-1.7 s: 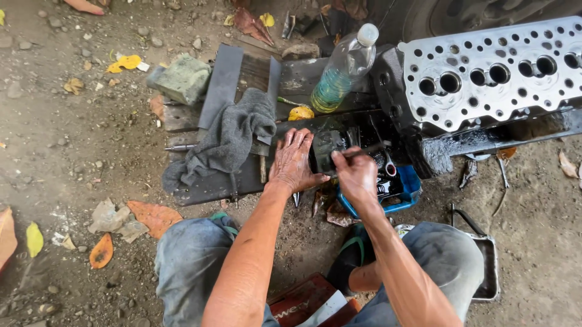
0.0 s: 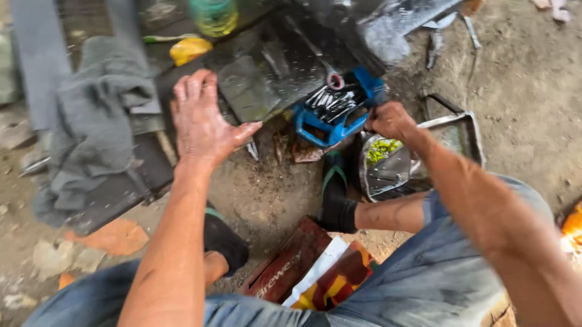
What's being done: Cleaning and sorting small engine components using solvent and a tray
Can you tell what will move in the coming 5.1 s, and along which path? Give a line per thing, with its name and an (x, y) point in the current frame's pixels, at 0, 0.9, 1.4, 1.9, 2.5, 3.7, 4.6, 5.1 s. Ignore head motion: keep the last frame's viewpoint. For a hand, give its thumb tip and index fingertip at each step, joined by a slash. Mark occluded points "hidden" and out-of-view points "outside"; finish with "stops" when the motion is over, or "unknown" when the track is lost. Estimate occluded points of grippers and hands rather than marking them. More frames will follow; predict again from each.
metal engine valve: (371, 116) (365, 170) (369, 173) hidden hidden (284, 144) (238, 47) (264, 62)
right hand: (370, 122)/(375, 120) (363, 180)/(365, 184) (370, 175)/(370, 177) (390, 181)/(389, 182) (414, 167)/(407, 169) (299, 126)/(286, 135) (231, 67)/(243, 64) (247, 81)/(259, 76)

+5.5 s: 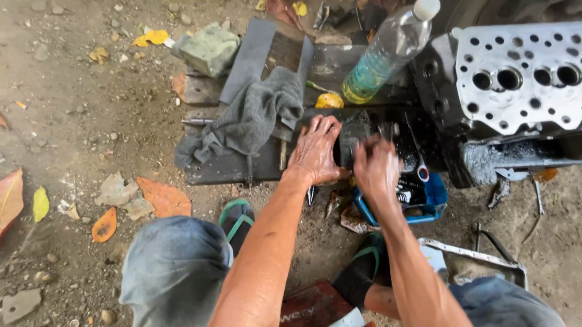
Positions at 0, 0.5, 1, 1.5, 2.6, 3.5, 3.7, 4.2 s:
metal engine valve: (380, 136) (377, 112) (375, 127) (369, 156) (372, 114) (383, 121) (381, 139) (381, 117)
right hand: (358, 144)/(365, 146) (358, 126)/(364, 127) (355, 138)/(357, 141) (357, 156)/(361, 156) (353, 128)/(358, 130) (361, 134)/(367, 136) (360, 147)/(367, 149) (361, 129)/(365, 132)

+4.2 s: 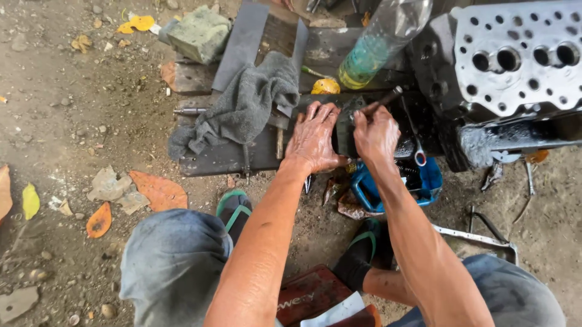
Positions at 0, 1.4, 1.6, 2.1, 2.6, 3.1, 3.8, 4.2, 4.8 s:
metal engine valve: (380, 102) (375, 96) (370, 147) (368, 142) (352, 131) stops
small dark piece of sandpaper: (382, 123) (382, 123) (382, 123) (382, 123) (382, 123) (385, 116) (421, 124) (419, 121) (431, 115)
left hand: (347, 159)/(338, 110) (347, 161)/(337, 113) (346, 161)/(336, 112) (344, 159)/(336, 116) (339, 156)/(334, 102) (336, 94)/(345, 72) (416, 104)/(417, 101) (425, 98)/(423, 105) (430, 108)/(435, 108)
right hand: (358, 115)/(362, 118) (354, 114)/(358, 116) (353, 143)/(359, 146) (346, 147)/(350, 148) (382, 137)/(381, 135) (389, 126)/(389, 125) (422, 127)/(407, 131) (412, 133)/(403, 138) (421, 132)/(416, 127)

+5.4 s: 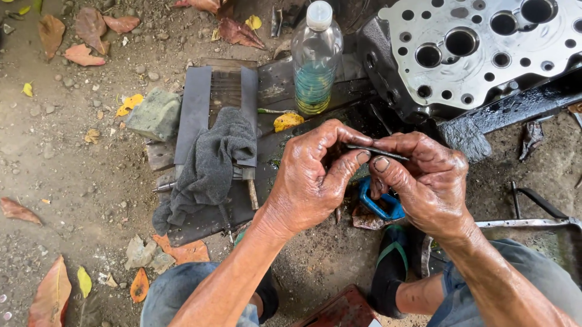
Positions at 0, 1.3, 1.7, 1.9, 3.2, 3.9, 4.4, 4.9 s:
metal engine valve: (319, 161) (319, 161) (319, 161) (319, 161) (319, 161) (319, 161) (319, 161) (329, 174)
small dark piece of sandpaper: (375, 152) (372, 157) (367, 160) (366, 163) (365, 183) (365, 198) (357, 188) (342, 171)
left hand: (362, 160)/(364, 149) (360, 171)/(368, 164) (362, 172)/(367, 168) (365, 176)/(368, 176) (360, 206)/(355, 201) (363, 212)/(353, 213) (329, 204)/(326, 188) (319, 179)/(324, 173)
right hand: (378, 169)/(379, 151) (397, 165)/(395, 157) (393, 172)/(393, 159) (404, 167)/(396, 162) (377, 192)/(374, 180) (382, 201)/(380, 201) (370, 192)/(368, 190) (345, 186)/(346, 174)

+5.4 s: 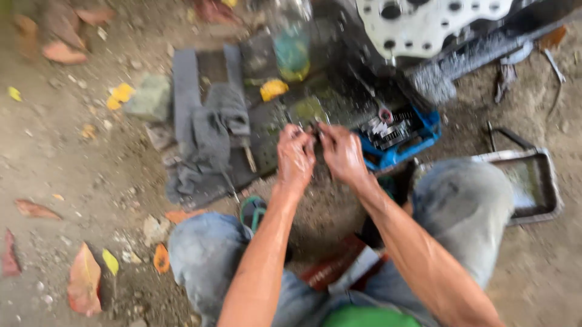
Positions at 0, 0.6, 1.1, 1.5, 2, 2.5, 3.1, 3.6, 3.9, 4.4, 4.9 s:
small dark piece of sandpaper: (317, 132) (319, 135) (332, 139) (317, 137) (321, 134) hidden hidden hidden hidden hidden hidden
left hand: (314, 139)/(316, 142) (313, 137)/(314, 145) (311, 138)/(315, 137) (311, 142)/(310, 139) (309, 97)/(305, 96) (334, 93)/(329, 115) (337, 93)/(333, 109) (340, 90)/(333, 107) (348, 99)/(340, 110) (350, 96)/(336, 115) (351, 93)/(337, 110)
right hand: (325, 140)/(321, 131) (325, 141)/(321, 131) (336, 150)/(335, 139) (323, 143)/(317, 133) (326, 147)/(323, 136) (323, 140)/(317, 134) (324, 139)/(323, 142) (306, 156)/(300, 151) (338, 145)/(335, 131) (330, 146)/(328, 137) (332, 141)/(328, 142)

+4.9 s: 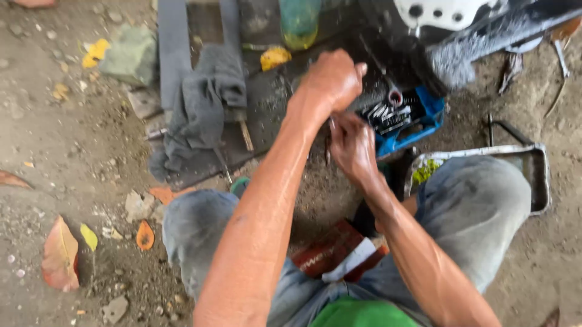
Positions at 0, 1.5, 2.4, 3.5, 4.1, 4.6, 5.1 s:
right hand: (336, 122)/(330, 122) (336, 123)/(335, 127) (334, 120)/(326, 113) (337, 126)/(332, 118) (333, 127)/(325, 114) (332, 120)/(329, 116) (337, 110)/(332, 107)

